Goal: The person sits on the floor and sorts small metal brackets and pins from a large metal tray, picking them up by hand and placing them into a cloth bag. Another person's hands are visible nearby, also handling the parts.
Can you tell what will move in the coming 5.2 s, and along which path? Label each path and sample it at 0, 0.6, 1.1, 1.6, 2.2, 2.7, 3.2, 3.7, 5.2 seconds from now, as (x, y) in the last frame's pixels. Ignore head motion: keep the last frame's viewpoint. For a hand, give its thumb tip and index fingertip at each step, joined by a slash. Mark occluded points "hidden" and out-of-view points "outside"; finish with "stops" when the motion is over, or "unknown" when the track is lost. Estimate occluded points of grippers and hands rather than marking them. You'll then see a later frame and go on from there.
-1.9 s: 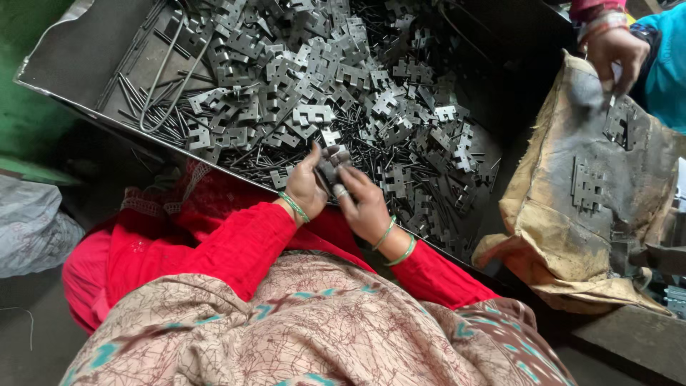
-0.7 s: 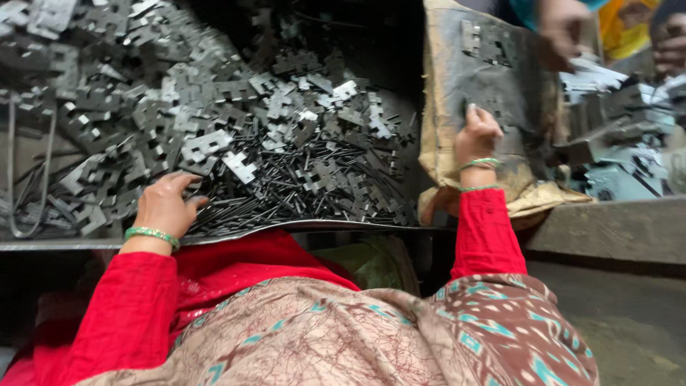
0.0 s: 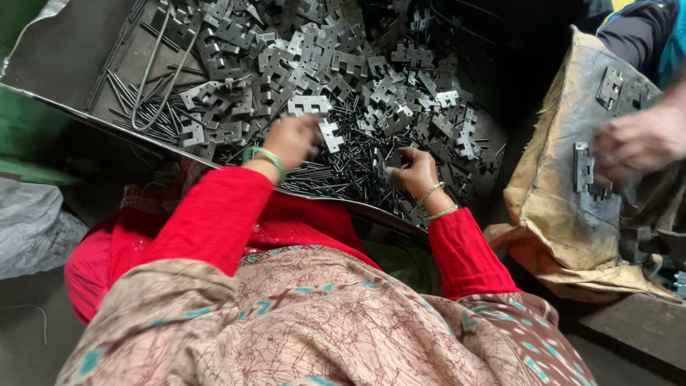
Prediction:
notched steel hinge leaf: (390, 169) (403, 163) (382, 145) (360, 151) (626, 187) (604, 192) (604, 192) (604, 192) hidden
notched steel hinge leaf: hidden hidden (295, 137) (351, 150) (624, 187) (600, 191) (600, 191) (600, 191) hidden
left hand: (313, 129)/(313, 124) (315, 167)/(319, 164) (304, 127)/(309, 121) (365, 162)/(353, 148) (247, 147)/(233, 126) (266, 129)/(259, 113) (297, 115)/(297, 105) (306, 128)/(299, 131) (238, 87)/(256, 93)
right hand: (390, 169)/(398, 150) (406, 161)/(401, 145) (384, 155)/(389, 123) (372, 161)/(367, 132) (611, 197)/(631, 175) (437, 159)/(439, 140) (373, 183)/(380, 152) (381, 178)/(382, 155) (387, 158)/(380, 142)

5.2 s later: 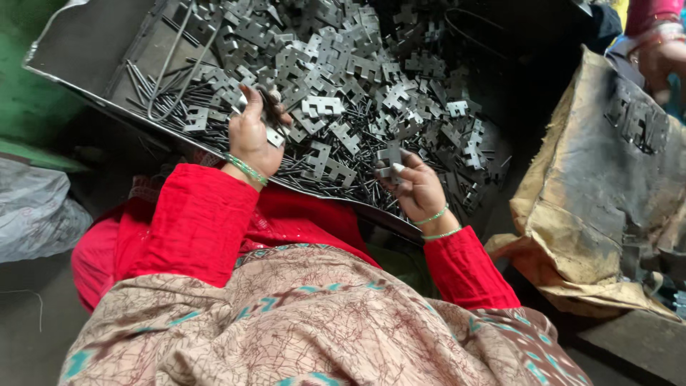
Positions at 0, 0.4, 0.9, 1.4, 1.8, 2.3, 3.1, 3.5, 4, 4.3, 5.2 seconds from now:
notched steel hinge leaf: (392, 163) (340, 163) (565, 151) (600, 191) (600, 191) (600, 191) (600, 191) (600, 191) hidden hidden hidden
notched steel hinge leaf: (268, 116) (336, 163) (565, 151) (600, 191) (600, 191) (600, 191) (600, 191) (600, 191) hidden hidden hidden
notched steel hinge leaf: hidden hidden hidden (307, 132) (227, 79) (267, 105) (312, 136) (434, 125) (538, 164) (605, 189) (605, 189)
notched steel hinge leaf: hidden hidden hidden hidden hidden (362, 144) (354, 129) (434, 125) (538, 164) (605, 189) (605, 189)
notched steel hinge leaf: hidden hidden hidden hidden hidden hidden hidden hidden hidden (323, 145) (302, 123)
left hand: (254, 87)/(271, 94) (331, 141)/(349, 144) (265, 157)/(253, 131) (311, 152)/(316, 128) (241, 91)/(249, 71) (282, 159)/(285, 157) (319, 138)/(325, 129) (357, 172)/(353, 146) (315, 176)/(318, 150) (336, 154)/(335, 143) (313, 118)/(315, 121)
right hand: (396, 163)/(391, 147) (346, 179)/(346, 150) (569, 155)/(570, 145) (472, 140)/(478, 126) (340, 154)/(354, 137) (364, 149)/(367, 141) (354, 136)/(359, 110) (443, 147)/(441, 124) (581, 178)/(591, 159) (410, 172)/(416, 163) (433, 142)/(428, 122)

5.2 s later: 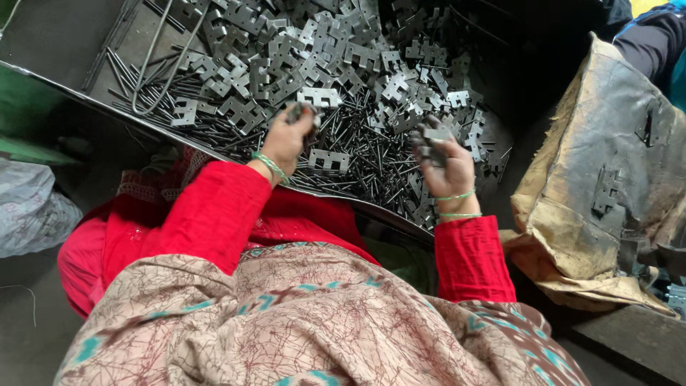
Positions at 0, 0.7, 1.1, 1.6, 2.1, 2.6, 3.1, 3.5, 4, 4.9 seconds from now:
notched steel hinge leaf: (434, 142) (510, 130) (606, 173) (591, 192) hidden hidden hidden hidden hidden hidden
notched steel hinge leaf: (303, 118) (510, 130) (606, 173) (591, 192) hidden hidden hidden hidden hidden hidden
notched steel hinge leaf: hidden hidden hidden (316, 148) (327, 134) (302, 152) (297, 108) (314, 128) (332, 148) (342, 149)
notched steel hinge leaf: hidden hidden hidden hidden (435, 166) (382, 115) (405, 160) (398, 163) (406, 178) (331, 153)
left hand: (315, 114)/(318, 116) (359, 185)/(361, 156) (334, 162)/(342, 155) (306, 140)/(306, 132) (309, 139)/(317, 100) (296, 151)/(303, 146) (302, 127)/(320, 104) (312, 167)/(311, 168) (328, 140)/(334, 142) (303, 125)/(347, 138)
right hand: (437, 141)/(433, 120) (510, 145)/(518, 128) (590, 185)/(609, 159) (412, 206)/(432, 177) (435, 180)/(430, 171) (377, 119)/(372, 104) (400, 172)/(399, 156) (396, 174)/(392, 156) (398, 183)/(395, 165) (343, 188)/(332, 160)

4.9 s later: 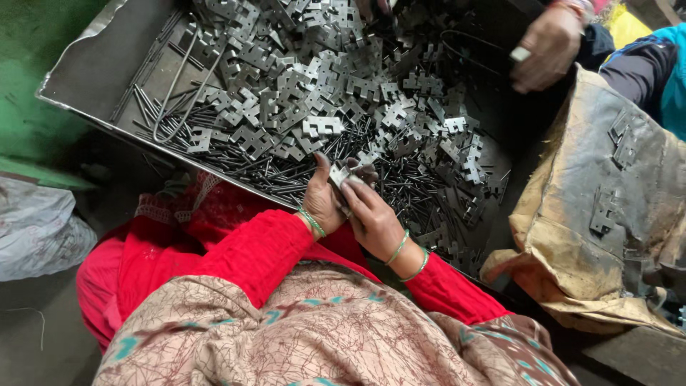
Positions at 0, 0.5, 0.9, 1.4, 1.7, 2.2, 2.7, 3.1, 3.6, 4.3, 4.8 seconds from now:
notched steel hinge leaf: (352, 177) (348, 173) (347, 196) (373, 180) (549, 180) (618, 223) (622, 222) hidden hidden hidden hidden
notched steel hinge leaf: (342, 180) (335, 180) (347, 196) (376, 182) (549, 180) (618, 223) (622, 222) hidden hidden hidden hidden
notched steel hinge leaf: hidden hidden hidden hidden (355, 171) (355, 171) (355, 171) (374, 158) (407, 173) (353, 187) (524, 172)
notched steel hinge leaf: hidden hidden hidden hidden hidden hidden hidden (304, 143) (320, 160) (346, 186) (527, 173)
left hand: (315, 154)/(355, 165) (308, 148)/(341, 161) (328, 155)/(368, 175) (379, 182)/(376, 177) (302, 176)/(296, 161) (289, 160)/(285, 164) (342, 191)/(334, 185) (320, 149)/(311, 147) (311, 171)/(312, 169) (352, 164)/(368, 175) (293, 156)/(303, 138)
right hand: (353, 212)/(342, 187) (353, 206)/(344, 184) (360, 201)/(351, 197) (377, 196)/(378, 169) (546, 197)/(558, 181) (627, 227)/(632, 218) (391, 187)/(388, 163) (372, 169)/(366, 161) (411, 179)/(407, 166) (355, 203)/(350, 178) (525, 185)/(541, 166)

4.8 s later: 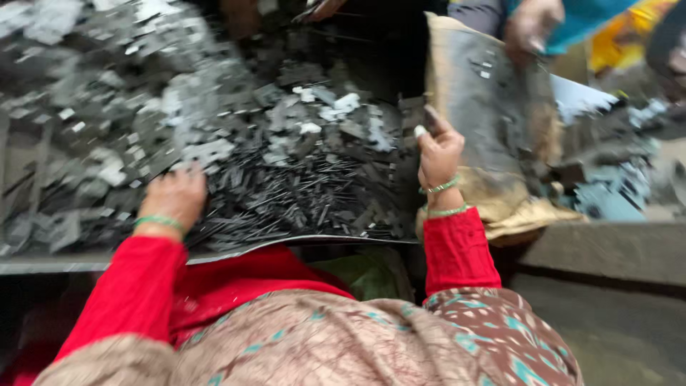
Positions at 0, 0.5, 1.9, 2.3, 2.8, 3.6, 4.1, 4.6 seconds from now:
notched steel hinge leaf: (415, 118) (484, 132) (484, 132) (484, 132) hidden hidden hidden hidden
notched steel hinge leaf: (415, 118) (484, 132) (484, 132) (484, 132) hidden hidden hidden hidden
notched steel hinge leaf: hidden hidden (339, 150) (299, 176) (302, 179) (505, 134) stops
notched steel hinge leaf: hidden hidden (260, 193) (176, 187) (293, 184) (505, 134) stops
notched steel hinge leaf: hidden hidden hidden hidden hidden (221, 189) (212, 208) (213, 205)
left hand: (190, 187)/(194, 164) (214, 205)/(207, 198) (246, 203)/(245, 196) (168, 170)/(176, 167) (289, 206)/(280, 185) (220, 207)/(211, 187) (204, 212)/(205, 205) (211, 209)/(213, 200)
right hand: (419, 130)/(426, 107) (427, 135)/(427, 121) (338, 165)/(333, 157) (295, 181)/(287, 164) (308, 184)/(300, 162) (390, 181)/(382, 170) (376, 231)/(380, 202) (358, 204)/(355, 194)

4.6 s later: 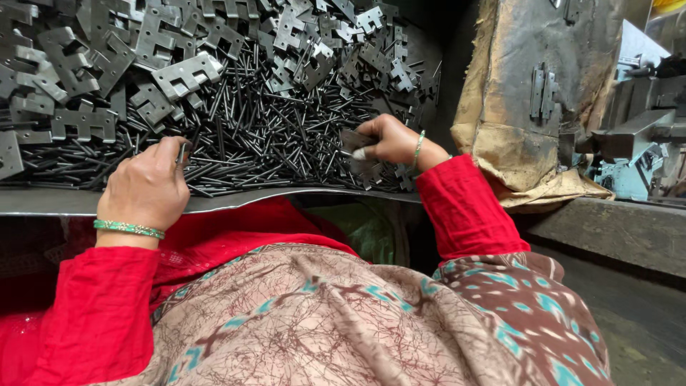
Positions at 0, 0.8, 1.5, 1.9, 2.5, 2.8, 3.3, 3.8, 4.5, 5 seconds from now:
notched steel hinge leaf: (182, 153) (192, 156) (188, 153) (191, 159) (192, 153) (194, 152) hidden hidden (205, 146) (161, 112)
notched steel hinge leaf: (359, 152) (287, 120) (287, 120) hidden hidden hidden hidden hidden hidden hidden
notched steel hinge leaf: hidden hidden hidden hidden hidden hidden hidden (303, 133) (319, 103) (309, 104)
left hand: (179, 159)/(181, 146) (189, 163)/(191, 148) (187, 153)/(189, 145) (184, 164)/(190, 146) (185, 158)/(190, 143) (189, 159)/(190, 145) (189, 155)/(188, 152) (188, 169)/(185, 154) (206, 149)/(201, 147) (160, 98)/(178, 103)
right hand: (361, 159)/(357, 144) (359, 188)/(359, 162) (369, 141)/(369, 125) (394, 184)/(418, 155) (400, 188)/(413, 168) (398, 183)/(404, 167) (301, 118)/(299, 89) (310, 134)/(295, 102) (318, 112)/(307, 74) (302, 82)/(290, 68)

